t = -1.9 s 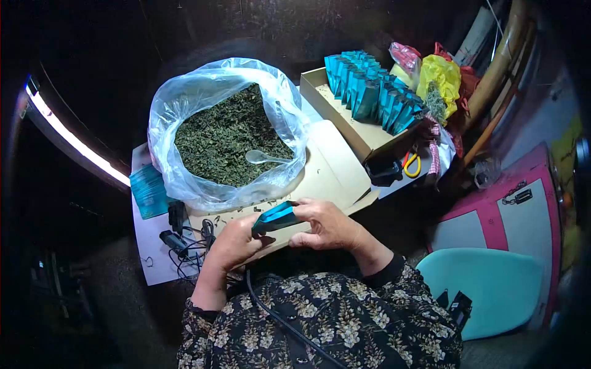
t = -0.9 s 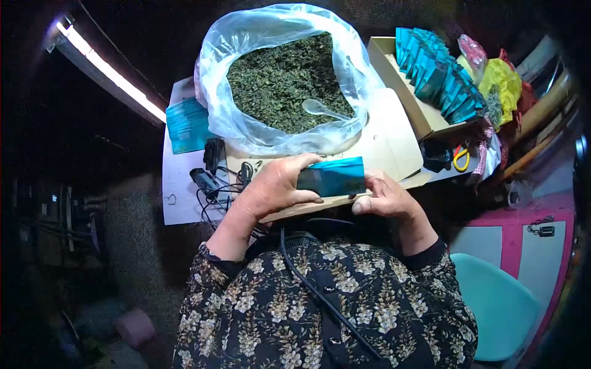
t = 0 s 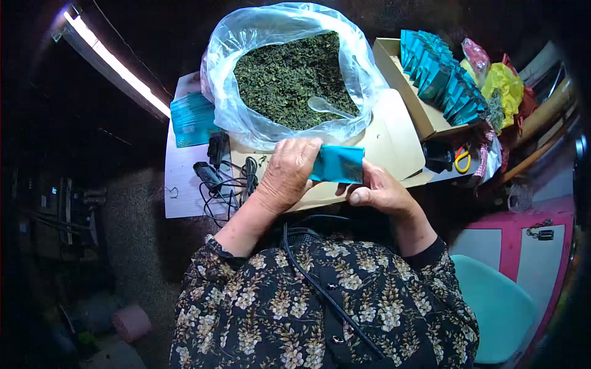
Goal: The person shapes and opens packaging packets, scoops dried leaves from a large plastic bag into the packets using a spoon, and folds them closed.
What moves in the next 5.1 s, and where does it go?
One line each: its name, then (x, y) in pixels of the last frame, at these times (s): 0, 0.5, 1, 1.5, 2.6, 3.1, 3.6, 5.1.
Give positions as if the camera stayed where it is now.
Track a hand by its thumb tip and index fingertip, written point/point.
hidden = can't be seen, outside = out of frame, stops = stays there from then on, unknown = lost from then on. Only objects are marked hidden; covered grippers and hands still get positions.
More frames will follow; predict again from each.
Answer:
teal foil packet: (335, 164) (338, 169) (336, 168) (331, 181) (325, 166) (323, 161) (312, 168) (254, 136)
clear plastic spoon: (326, 107) (326, 107) (326, 107) (326, 107) (326, 107) (326, 107) (326, 107) (309, 90)
left hand: (316, 175)/(321, 143) (314, 170)/(323, 143) (320, 194)/(329, 147) (325, 212)/(333, 164) (333, 202)/(329, 154) (331, 197)/(322, 150) (319, 202)/(309, 151) (273, 166)/(250, 125)
right hand: (348, 197)/(333, 167) (352, 195)/(334, 176) (346, 205)/(341, 182) (356, 206)/(347, 194) (356, 198)/(335, 171) (363, 167)/(356, 144) (342, 109)/(347, 108) (317, 83)/(315, 86)

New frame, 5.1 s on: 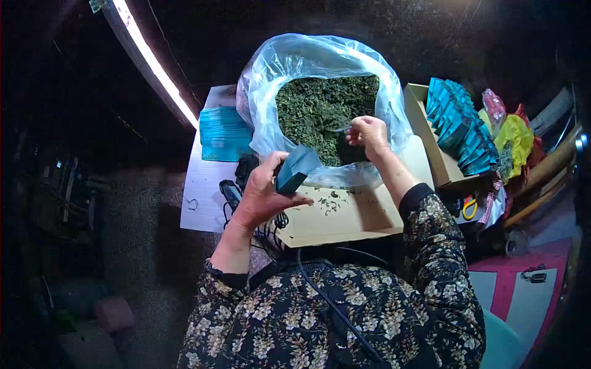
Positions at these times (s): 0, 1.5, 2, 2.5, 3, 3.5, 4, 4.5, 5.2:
teal foil packet: (296, 170) (324, 145) (318, 142) (317, 142) (318, 140) (321, 144) (318, 141) stops
clear plastic spoon: (344, 128) hidden (358, 139) (354, 115) (358, 109) (349, 132) (351, 106) (342, 139) (353, 100)
left hand: (309, 201)/(295, 158) (336, 168)/(315, 139) (332, 167)/(310, 142) stops
right hand: (352, 123)/(350, 125) (343, 136)/(341, 135) (369, 127)/(368, 133) (363, 105)/(360, 108) (372, 106)/(368, 106) (361, 124)/(360, 126) (362, 105)/(364, 109) (349, 130)/(347, 133) (369, 99)/(365, 99)

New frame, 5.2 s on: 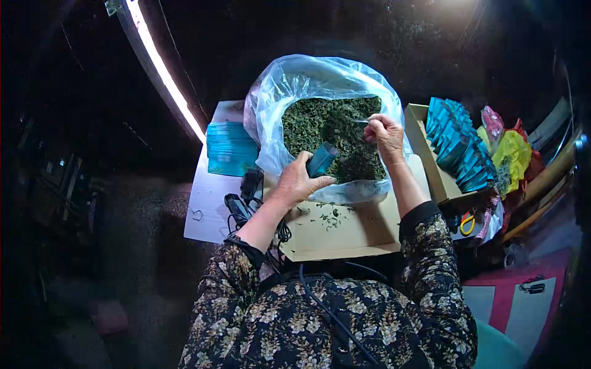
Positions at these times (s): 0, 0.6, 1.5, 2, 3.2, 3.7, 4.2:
teal foil packet: (321, 160) (322, 164) (318, 161) (320, 162) (322, 167) (318, 161) (366, 175)
clear plastic spoon: (356, 121) (349, 157) (358, 150) (359, 150) hidden (366, 162) hidden
left hand: (334, 182)/(312, 160) (335, 184)/(314, 160) (337, 185)/(319, 152) (339, 187)/(323, 153) (337, 189)/(317, 158) (338, 185)/(317, 153) (376, 198)/(366, 167)
right hand: (371, 120)/(367, 120) (362, 147)/(358, 149) (372, 148)/(368, 150) (370, 142)/(367, 146) (337, 162)/(342, 161) (370, 161)/(368, 150) (363, 200)/(382, 150)

